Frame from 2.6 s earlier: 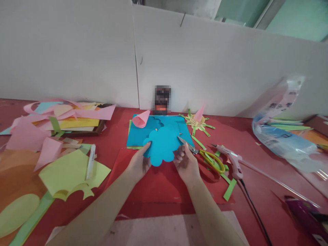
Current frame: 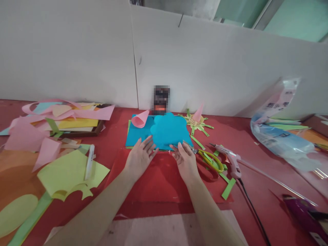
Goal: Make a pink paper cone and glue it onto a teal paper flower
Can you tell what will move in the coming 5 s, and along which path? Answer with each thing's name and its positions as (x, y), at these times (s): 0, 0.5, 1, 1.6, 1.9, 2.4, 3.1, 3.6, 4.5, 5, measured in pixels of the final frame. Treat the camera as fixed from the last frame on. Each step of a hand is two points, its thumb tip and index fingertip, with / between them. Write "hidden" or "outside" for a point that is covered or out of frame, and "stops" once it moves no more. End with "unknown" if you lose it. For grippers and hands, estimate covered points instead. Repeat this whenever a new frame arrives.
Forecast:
teal paper flower: (168, 133) (165, 147) (166, 153) (165, 150) stops
left hand: (142, 138)/(151, 135) (146, 138)/(159, 136) (155, 144)/(161, 143) (157, 144)/(162, 141) (157, 146)/(161, 142) (161, 148)/(163, 144) (162, 150)/(164, 145) (163, 151)/(164, 145) (161, 151)/(161, 146) (161, 150)/(161, 143)
right hand: (179, 145)/(181, 143) (182, 148)/(179, 148) (186, 147)/(181, 149) (183, 147)/(180, 145) (177, 146)/(181, 135) (168, 149)/(167, 145) (168, 150)/(168, 144) (170, 148)/(169, 144) (167, 152)/(166, 146) (167, 152)/(166, 145)

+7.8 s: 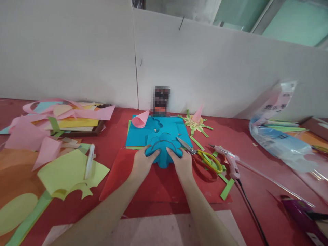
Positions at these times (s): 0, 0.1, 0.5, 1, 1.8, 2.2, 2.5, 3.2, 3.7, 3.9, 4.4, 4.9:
teal paper flower: (163, 149) (164, 148) (164, 146) (164, 146) (165, 142) (166, 142) (164, 142) (159, 145) stops
left hand: (160, 149)/(158, 148) (158, 148)/(157, 150) (155, 146)/(154, 153) (150, 144)/(146, 154) (142, 141)/(150, 143) (151, 142)/(151, 145) (152, 143)/(151, 144) (159, 146)/(156, 142) (159, 146)/(159, 144) (152, 143)/(154, 145) (155, 145)/(155, 146) (160, 149)/(161, 147)
right hand: (168, 148)/(170, 147) (169, 148)/(171, 146) (174, 146)/(176, 153) (180, 145)/(179, 155) (183, 144)/(178, 147) (182, 144)/(177, 147) (178, 145)/(176, 146) (168, 150)/(170, 151) (166, 150)/(171, 145) (167, 149)/(171, 142) (169, 148)/(172, 142) (170, 148)/(172, 146)

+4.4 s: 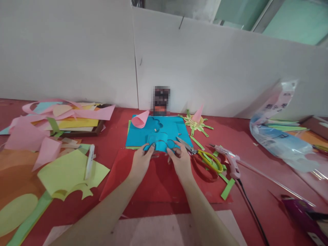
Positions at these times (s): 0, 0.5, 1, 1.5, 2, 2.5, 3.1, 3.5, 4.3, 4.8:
teal paper flower: (161, 144) (161, 146) (162, 149) (161, 148) (162, 146) (162, 147) (167, 149) (168, 150) (168, 150) (166, 146)
left hand: (155, 145)/(156, 146) (161, 149)/(161, 147) (165, 153)/(165, 158) (166, 153)/(165, 166) (166, 155)/(165, 162) (165, 151)/(165, 166) (151, 143)/(156, 153) (154, 144)/(162, 154) (161, 148)/(159, 157) (167, 154)/(166, 149)
right hand: (169, 148)/(173, 142) (170, 148)/(172, 146) (166, 151)/(169, 162) (167, 149)/(165, 167) (168, 149)/(166, 166) (167, 150)/(165, 165) (171, 148)/(172, 170) (170, 148)/(169, 169) (179, 145)/(177, 161) (178, 144)/(174, 153)

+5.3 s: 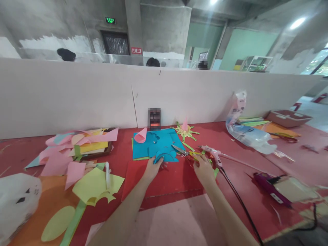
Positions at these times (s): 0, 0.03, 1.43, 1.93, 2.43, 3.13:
teal paper flower: (166, 156) (166, 156) (161, 154) (152, 136) (161, 148) (159, 147)
scissors with yellow and red handles: (190, 155) (191, 155) (177, 145) (173, 149) (179, 151) (177, 150)
left hand: (165, 157)/(166, 160) (165, 157)/(166, 160) (162, 156)/(161, 158) (154, 139)/(156, 140) (161, 149)/(161, 150) (161, 149)/(160, 151)
right hand: (196, 162)/(192, 156) (198, 164)/(194, 156) (175, 153)/(177, 150) (165, 158)/(170, 160) (171, 156)/(173, 161) (172, 159)/(172, 160)

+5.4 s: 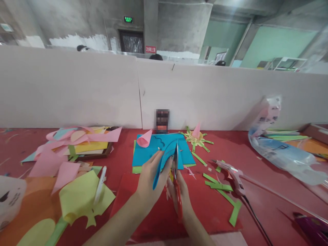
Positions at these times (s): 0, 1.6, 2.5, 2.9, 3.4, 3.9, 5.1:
teal paper flower: (167, 157) (159, 146) (159, 145) (158, 145) (158, 144) (158, 144) (156, 143)
left hand: (172, 158)/(175, 157) (160, 153)/(162, 153) (162, 154)/(165, 158) (164, 150)/(166, 153) (164, 149)/(166, 154) (164, 149)/(166, 152) (163, 148)/(164, 155)
right hand: (169, 178)/(168, 178) (165, 178)/(166, 179) (166, 177)/(167, 181) (166, 177)/(166, 181) (166, 178)/(168, 182) (165, 178)/(167, 183) (164, 179)/(166, 185)

